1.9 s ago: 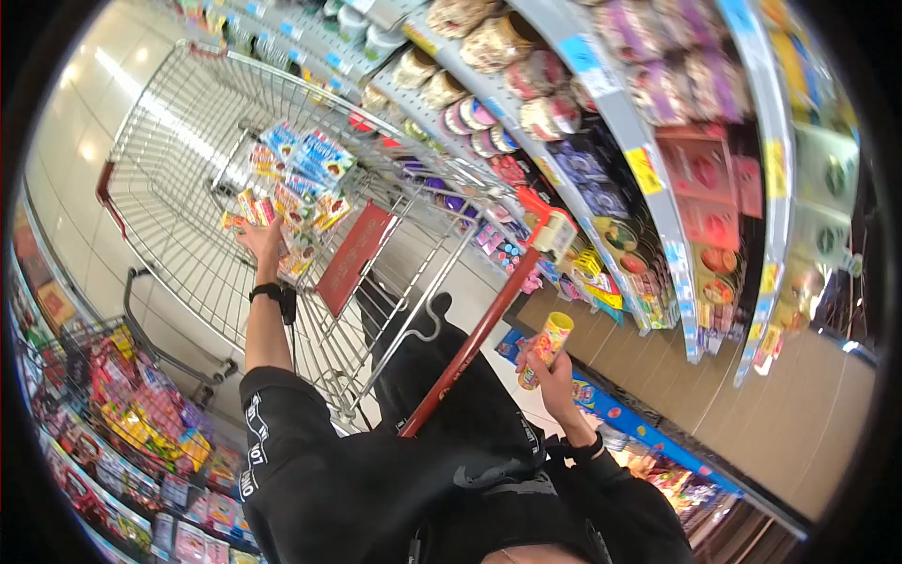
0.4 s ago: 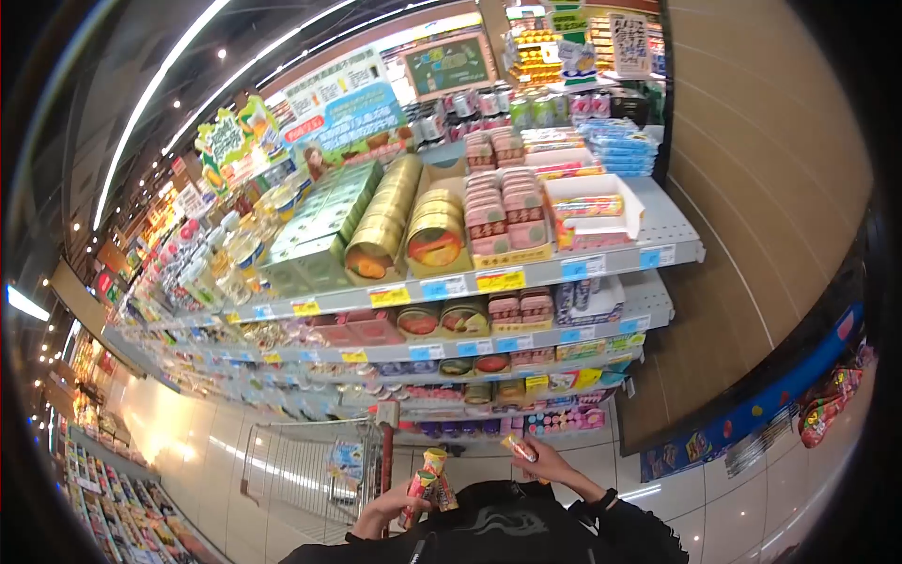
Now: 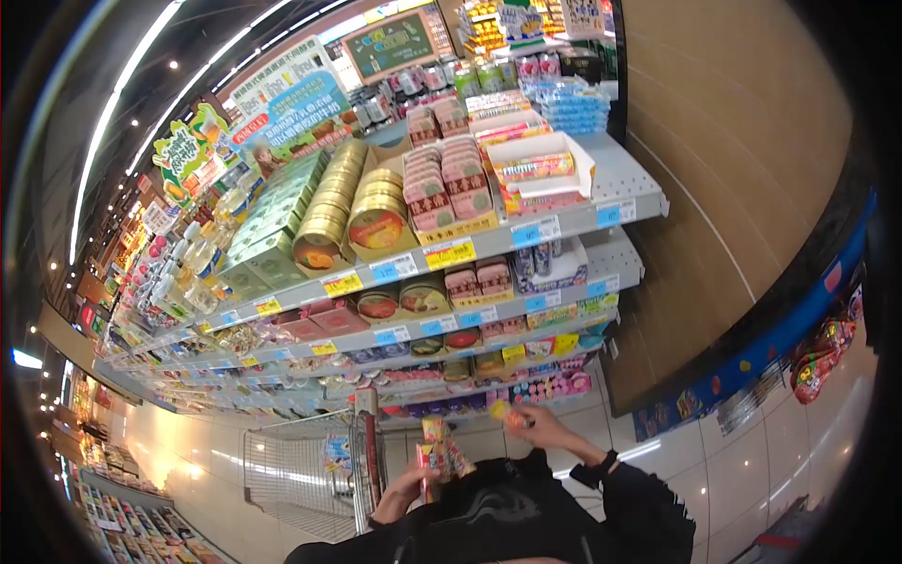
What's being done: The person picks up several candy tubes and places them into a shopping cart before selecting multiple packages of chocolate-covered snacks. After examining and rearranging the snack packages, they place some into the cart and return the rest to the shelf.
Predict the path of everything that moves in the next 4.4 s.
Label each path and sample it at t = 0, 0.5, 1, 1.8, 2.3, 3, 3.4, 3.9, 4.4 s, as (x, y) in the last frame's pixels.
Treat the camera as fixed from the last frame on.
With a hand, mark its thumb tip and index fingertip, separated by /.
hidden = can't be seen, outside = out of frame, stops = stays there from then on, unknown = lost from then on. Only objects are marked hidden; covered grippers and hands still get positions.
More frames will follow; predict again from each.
yellow-capped Frutips candy tube: (510, 416) (535, 345) (540, 333) (553, 166) (532, 163) (538, 180) stops
yellow-capped Frutips candy tube: (455, 454) (483, 427) (465, 397) (458, 398) (492, 372) (521, 359) (514, 344) (503, 322) (542, 300)
yellow-capped Frutips candy tube: (437, 441) (459, 425) (439, 406) (437, 402) (472, 381) (503, 370) (497, 353) (481, 338) (502, 308)
green-capped pink Frutips candy tube: (428, 472) (449, 456) (429, 440) (420, 429) (463, 412) (496, 399) (487, 384) (476, 368) (492, 337)
left hand: (435, 473)/(442, 454) (456, 464)/(461, 425) (435, 448)/(453, 401) (422, 443)/(451, 408) (472, 423)/(485, 382) (505, 409)/(513, 371) (495, 394)/(505, 358) (487, 364)/(502, 332) (483, 325)/(510, 293)
right hand: (509, 428)/(508, 412) (550, 331)/(528, 318) (557, 317)/(535, 304) (563, 183)/(558, 150) (542, 165)/(530, 146) (552, 175)/(545, 159) (548, 171)/(536, 147) (536, 280)/(535, 255) (549, 315)/(546, 289)

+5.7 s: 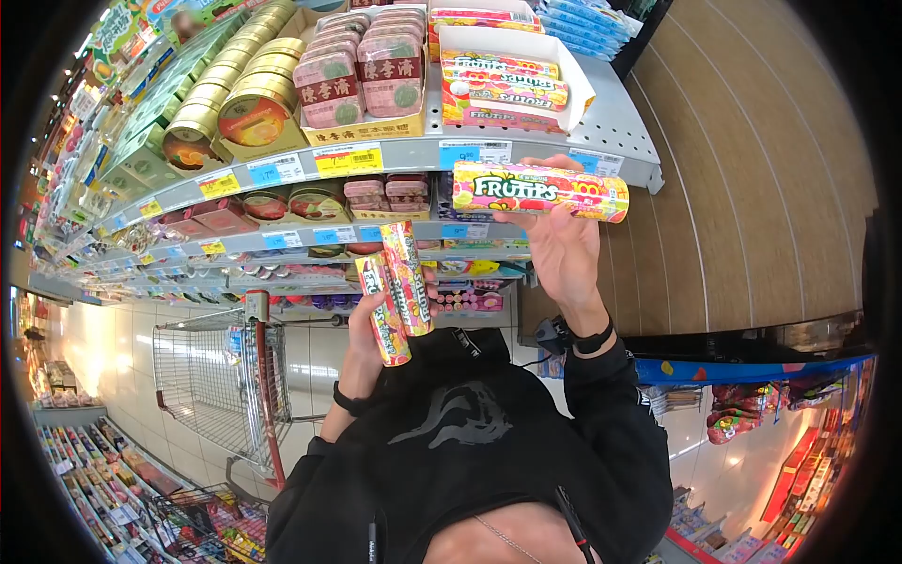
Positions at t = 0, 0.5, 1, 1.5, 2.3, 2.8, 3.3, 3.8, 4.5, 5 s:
yellow-capped Frutips candy tube: (540, 192) (602, 120) (514, 64) (506, 97) stops
yellow-capped Frutips candy tube: (407, 278) (409, 281) (399, 285) (410, 284) (415, 287) (431, 265) (453, 275) (559, 191) (541, 158) (522, 24)
green-capped pink Frutips candy tube: (382, 310) (385, 314) (380, 317) (387, 314) (390, 316) (403, 298) (420, 299) (410, 297) (413, 307) (418, 322)
left hand: (380, 291)/(414, 260) (383, 296)/(418, 270) (376, 301)/(410, 275) (385, 298)/(418, 273) (390, 297)/(422, 274) (408, 282)/(429, 249) (441, 288)/(451, 258) (405, 263)/(434, 264) (391, 261)/(434, 282) (405, 281)/(436, 300)
right hand: (558, 202)/(549, 150) (611, 133)/(628, 92) (524, 69)/(545, 38) (529, 105)/(531, 77) (533, 98)/(530, 72) (459, 253)/(463, 219) (463, 286)/(455, 256) (599, 177)/(531, 158) (532, 175)/(522, 146) (523, 41)/(527, 15)

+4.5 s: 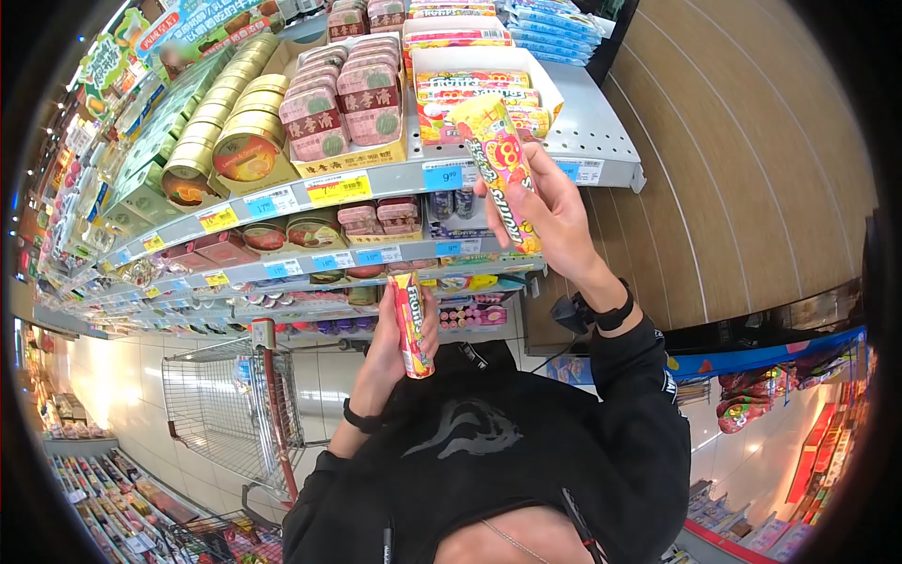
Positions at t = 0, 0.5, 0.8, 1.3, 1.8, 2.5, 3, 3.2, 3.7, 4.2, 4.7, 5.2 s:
yellow-capped Frutips candy tube: (502, 175) (479, 48) (457, 56) (450, 58) (450, 58) (450, 58) (450, 58) (450, 58) hidden hidden hidden hidden
green-capped pink Frutips candy tube: (411, 324) (418, 339) (414, 341) (404, 331) (401, 273) (475, 83) (477, 87) (475, 85) (474, 93) (474, 93) hidden hidden
left hand: (387, 282)/(429, 299) (402, 300)/(433, 317) (398, 305)/(428, 321) (387, 299)/(418, 307) (380, 292)/(381, 231) (425, 305)/(436, 281) (430, 303)/(443, 297) (432, 304)/(444, 299) (353, 327)/(360, 318) (224, 456)/(229, 450) (287, 479)/(287, 477) (294, 485)/(301, 486)
right hand: (506, 190)/(497, 162) (490, 59)/(493, 32) (466, 62)/(470, 42) (484, 60)/(482, 25) (424, 305)/(405, 248) (492, 93)/(482, 56) (496, 96)/(493, 66) (498, 98)/(493, 67) (524, 86)/(530, 46) (396, 326)/(383, 316) (293, 427)/(300, 421) (282, 446)/(290, 451)

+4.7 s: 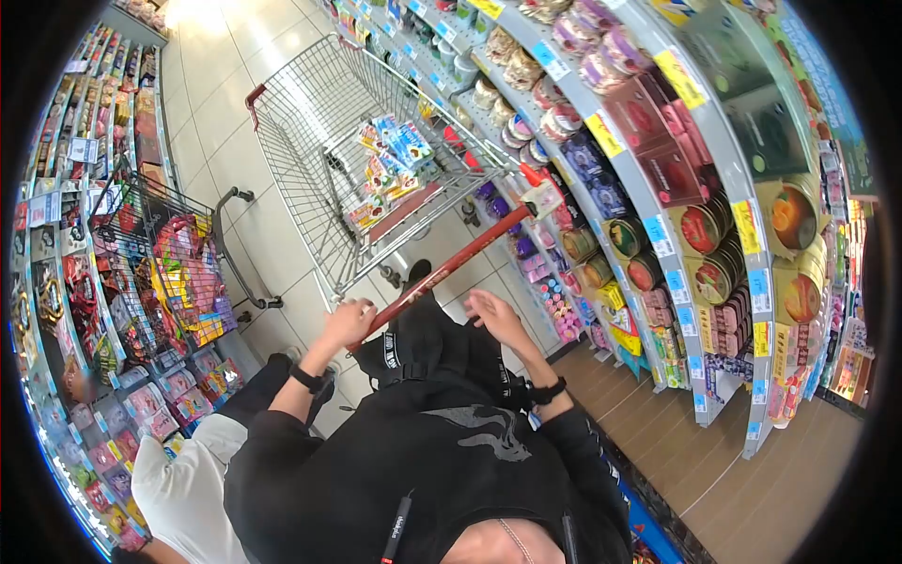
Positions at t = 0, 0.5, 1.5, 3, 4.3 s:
wire shopping cart with red handle: (374, 162) (358, 178) (366, 184) (366, 171) (361, 170)
blue and white snack pack: (406, 144) (406, 144) (406, 144) (422, 161) (363, 152)
left hand: (376, 311)/(369, 300) (371, 320)/(369, 320) (373, 166)/(373, 168) (422, 156)/(416, 157) (343, 139)/(367, 139)
right hand: (473, 301)/(470, 291) (415, 283)/(414, 292) (436, 311)/(440, 313) (444, 316)/(444, 318) (442, 317)/(446, 317)

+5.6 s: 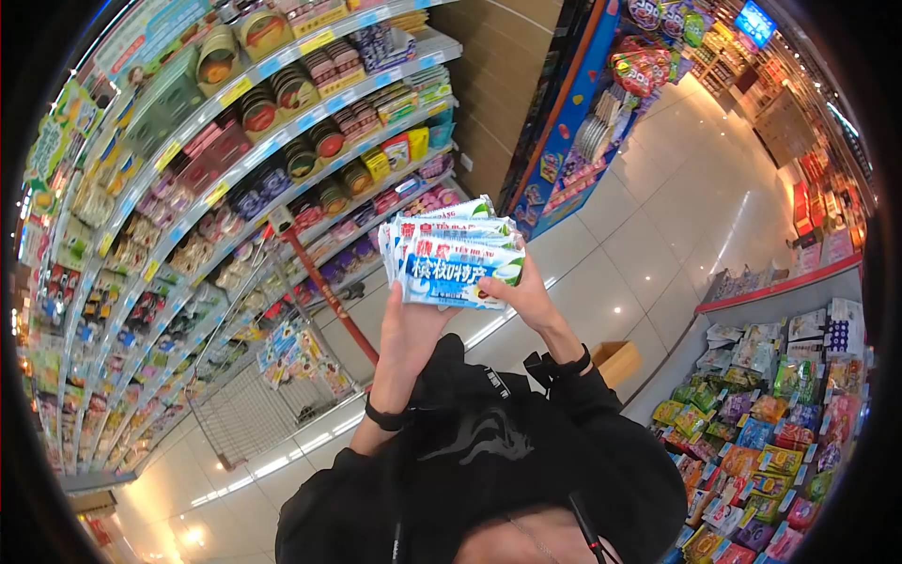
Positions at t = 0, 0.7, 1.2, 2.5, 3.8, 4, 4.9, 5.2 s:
blue and white snack pack: (461, 275) (402, 181) (407, 133) (495, 154) (426, 285) (442, 282) (513, 98) (517, 49)
blue and white snack pack: (441, 214) (368, 138) (356, 104) (402, 148) (365, 276) (380, 265) (430, 192) (453, 145)
bunch of blue and white snack packs: (450, 235) (385, 155) (377, 117) (432, 163) (382, 301) (394, 292) (450, 221) (470, 172)
left hand: (392, 278)/(432, 253) (349, 195)/(374, 179) (345, 146)/(355, 139) (432, 173)/(413, 173) (384, 323)/(373, 310) (391, 308)/(384, 295) (431, 222)/(423, 217) (452, 168)/(445, 167)
right hand: (482, 281)/(490, 233) (414, 177)/(417, 131) (420, 117)/(402, 95) (495, 135)/(480, 132) (432, 266)/(426, 262) (448, 261)/(445, 259) (541, 95)/(532, 97) (544, 49)/(536, 49)

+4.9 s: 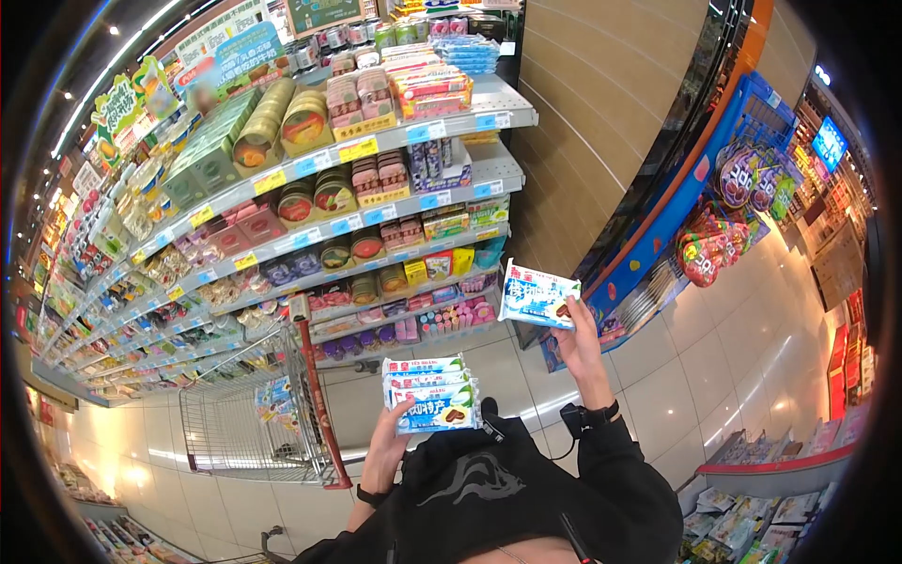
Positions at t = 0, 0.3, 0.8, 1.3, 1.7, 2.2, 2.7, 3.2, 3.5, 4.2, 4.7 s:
blue and white snack pack: (540, 296) (566, 229) (545, 107) (494, 73) (477, 75) stops
blue and white snack pack: (424, 367) (465, 321) (459, 264) (445, 226) (460, 212) (455, 208) (467, 147) (469, 148) (518, 76) (502, 90) (495, 90)
bunch of blue and white snack packs: (433, 402) (472, 357) (461, 298) (441, 255) (457, 238) (456, 234) (469, 184) (471, 190) (470, 189) (458, 208) (464, 208)
left hand: (411, 401)/(411, 386) (452, 353)/(450, 341) (443, 285)/(444, 283) (424, 240)/(428, 243) (440, 225)/(440, 228) (436, 225)/(433, 222) (446, 179)/(449, 173) (452, 187)/(453, 176) (451, 182)/(455, 176) (435, 200)/(435, 197) (444, 200)/(444, 197)
right hand: (573, 296)/(564, 294) (598, 234)/(590, 229) (580, 107)/(574, 106) (520, 62)/(519, 65) (497, 67)/(504, 68) (498, 78)/(507, 66) (495, 151)/(489, 142) (489, 146)/(482, 148) (542, 68)/(539, 72) (515, 83)/(523, 82) (504, 98)/(513, 82)

